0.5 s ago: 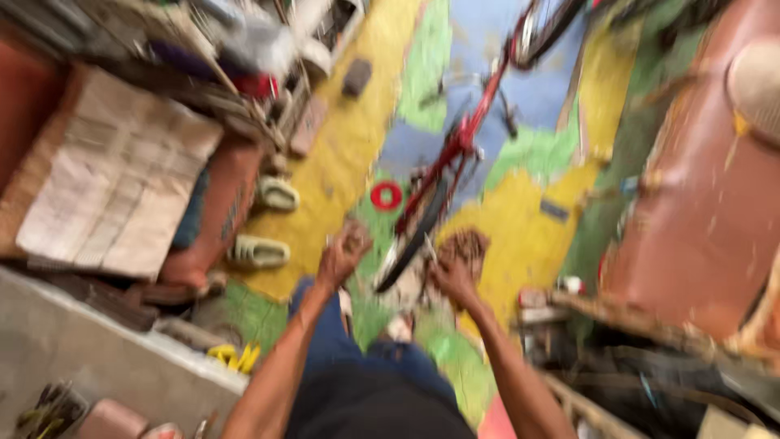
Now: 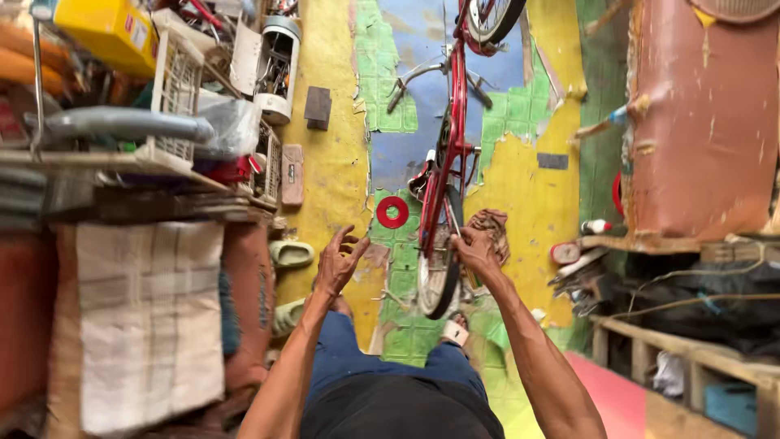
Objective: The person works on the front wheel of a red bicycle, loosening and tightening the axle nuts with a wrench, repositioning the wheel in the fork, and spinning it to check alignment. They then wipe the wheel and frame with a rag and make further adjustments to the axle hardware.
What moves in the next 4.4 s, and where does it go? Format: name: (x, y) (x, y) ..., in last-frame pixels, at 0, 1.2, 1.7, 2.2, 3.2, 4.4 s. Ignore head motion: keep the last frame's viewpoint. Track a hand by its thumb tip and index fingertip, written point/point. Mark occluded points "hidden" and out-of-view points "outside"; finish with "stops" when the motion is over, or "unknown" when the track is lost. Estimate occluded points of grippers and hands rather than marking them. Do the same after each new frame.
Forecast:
small metal wrench: (452, 219) (481, 152) (496, 144) (443, 127) (415, 124) (379, 189)
left hand: (372, 236)/(353, 217) (429, 126)/(418, 107) (468, 91)/(467, 80) (459, 66)/(461, 67) (483, 90)/(490, 94) (466, 110)/(472, 109)
right hand: (445, 233)/(444, 235) (472, 154)/(471, 154) (488, 139)/(496, 146) (436, 123)/(443, 132) (408, 121)/(416, 129) (371, 183)/(373, 193)

